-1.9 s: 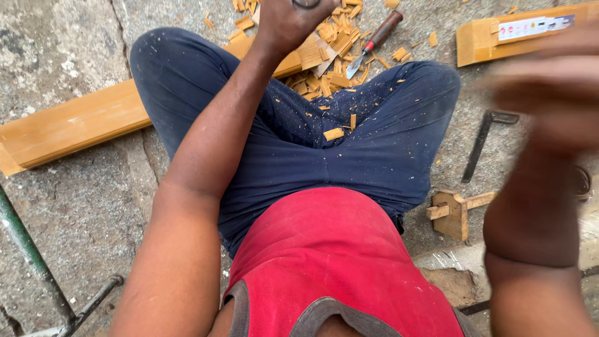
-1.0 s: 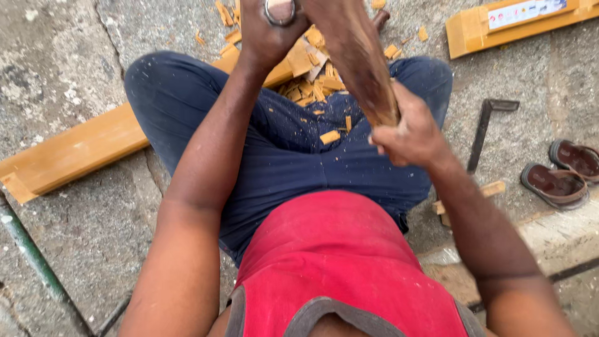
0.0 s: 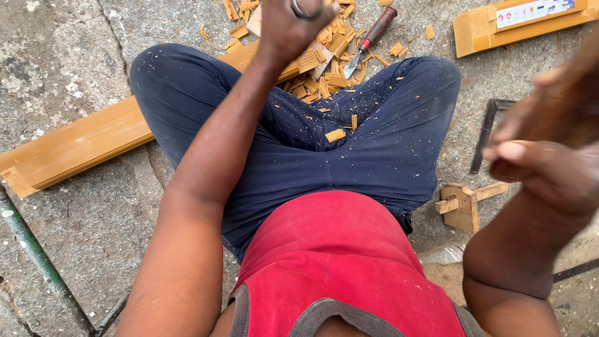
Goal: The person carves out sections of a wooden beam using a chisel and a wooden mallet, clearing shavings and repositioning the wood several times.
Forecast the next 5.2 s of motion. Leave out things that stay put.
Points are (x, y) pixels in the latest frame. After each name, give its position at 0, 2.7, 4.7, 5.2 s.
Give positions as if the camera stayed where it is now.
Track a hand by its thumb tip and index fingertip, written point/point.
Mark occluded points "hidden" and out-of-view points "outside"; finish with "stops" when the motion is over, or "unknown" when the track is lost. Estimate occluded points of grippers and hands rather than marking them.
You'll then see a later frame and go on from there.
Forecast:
wooden club mallet: (557, 108) (412, 75) (501, 84) (449, 65)
right hand: (501, 141)/(530, 82) (413, 136)/(412, 121) (458, 147)/(468, 113) (461, 134)/(474, 91)

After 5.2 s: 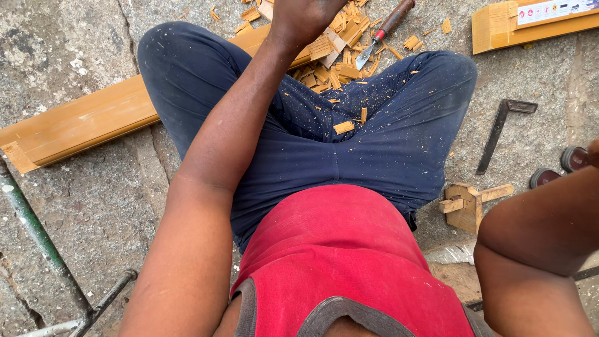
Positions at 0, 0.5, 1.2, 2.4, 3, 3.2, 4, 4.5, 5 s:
wooden club mallet: (486, 54) (434, 32) (434, 56) (444, 86) (554, 76) (323, 19) (417, 57) (427, 70) (428, 70)
chisel with metal-ringed handle and blue blade: hidden outside outside (322, 9) outside outside outside (291, 8) (291, 17)
right hand: (491, 129)/(510, 84) (437, 102)/(438, 57) (424, 131)/(426, 108) (431, 133)/(428, 120) (431, 102)/(441, 62) (392, 109)/(396, 71) (416, 121)/(420, 100) (419, 115)/(416, 105) (420, 122)/(416, 111)

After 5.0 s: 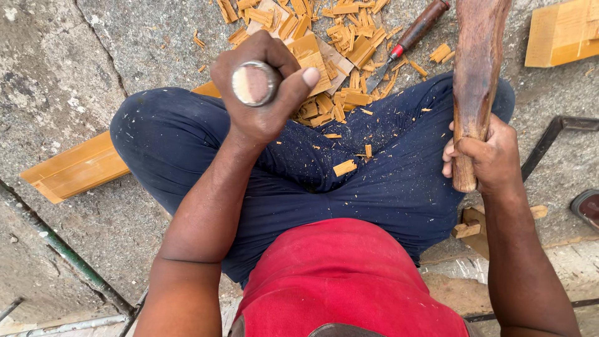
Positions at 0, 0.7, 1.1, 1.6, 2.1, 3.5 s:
wooden club mallet: (477, 70) (465, 97) (302, 119) (484, 89) (478, 83) (317, 99)
chisel with metal-ringed handle and blue blade: (254, 83) (280, 101) (274, 103) (264, 107) (303, 78) (254, 88)
left hand: (312, 70)/(289, 81) (327, 82)/(302, 95) (315, 72)/(296, 78) (332, 109)/(296, 110) (339, 91)/(309, 79) (301, 98)/(292, 65)
right hand: (457, 146)/(454, 127) (450, 168)/(451, 142) (401, 190)/(406, 155) (455, 149)/(458, 132) (456, 148)/(454, 129) (399, 194)/(409, 170)

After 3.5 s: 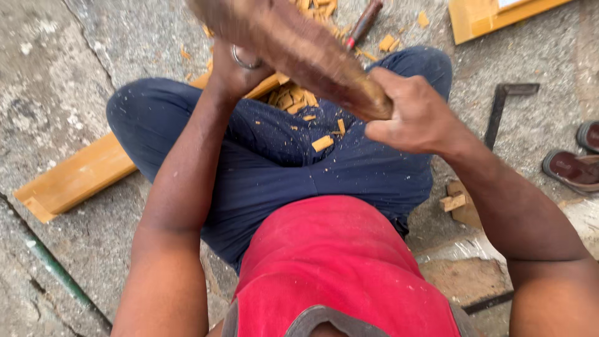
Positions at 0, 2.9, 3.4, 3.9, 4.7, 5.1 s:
wooden club mallet: (295, 49) (448, 80) (435, 79) (411, 88) (423, 59) (421, 58)
chisel with metal-ringed handle and blue blade: (246, 57) hidden hidden hidden (210, 77) (205, 83)
right hand: (369, 124)/(373, 101) (415, 108)/(414, 96) (406, 107)/(404, 100) (404, 121)/(397, 111) (417, 111)/(408, 103) (418, 107)/(408, 98)

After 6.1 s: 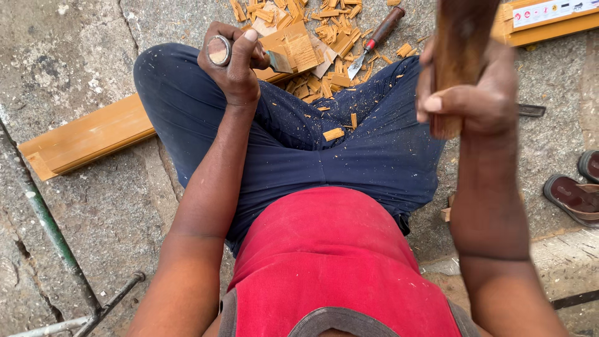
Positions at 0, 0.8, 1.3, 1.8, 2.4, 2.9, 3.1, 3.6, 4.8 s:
wooden club mallet: (461, 47) (208, 9) (255, 33) (272, 40) (367, 27) (277, 2) (273, 20) (381, 37) (297, 12)
chisel with metal-ringed handle and blue blade: (229, 53) (233, 52) hidden hidden (254, 27) (252, 37) (252, 36) (251, 31) (246, 39)
left hand: (245, 34)/(244, 43) (254, 37)/(249, 41) (264, 31)/(239, 25) (284, 38)/(263, 27) (285, 17)/(278, 30) (285, 27)/(276, 20) (293, 35)/(271, 23) (284, 13)/(278, 28) (281, 27)/(276, 34)
right hand: (436, 94)/(428, 67) (324, 58)/(329, 37) (353, 80)/(349, 38) (363, 97)/(367, 54) (419, 89)/(421, 75) (384, 99)/(390, 46) (371, 100)/(374, 48) (416, 93)/(430, 63) (395, 108)/(398, 47)

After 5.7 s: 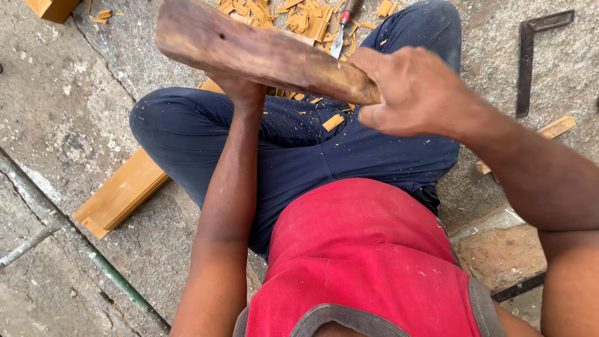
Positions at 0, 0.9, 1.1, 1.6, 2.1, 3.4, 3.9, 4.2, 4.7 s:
wooden club mallet: (262, 54) (467, 79) (457, 86) (453, 87) (445, 89) (445, 89) (445, 89) hidden hidden
chisel with metal-ringed handle and blue blade: hidden hidden hidden (373, 47) (502, 40) (468, 107) (474, 92) stops
long wooden beam with carved end: (140, 178) (140, 178) (140, 178) (140, 178) (140, 178) (129, 189) (129, 139) (153, 105) (165, 109)
right hand: (368, 115)/(361, 76) (462, 138)/(471, 129) (455, 143)/(462, 137) (373, 86)/(373, 40) (468, 35)/outside (466, 105)/(480, 88) (468, 79)/(479, 59) (424, 31)/(431, 0) (380, 23)/(393, 1)

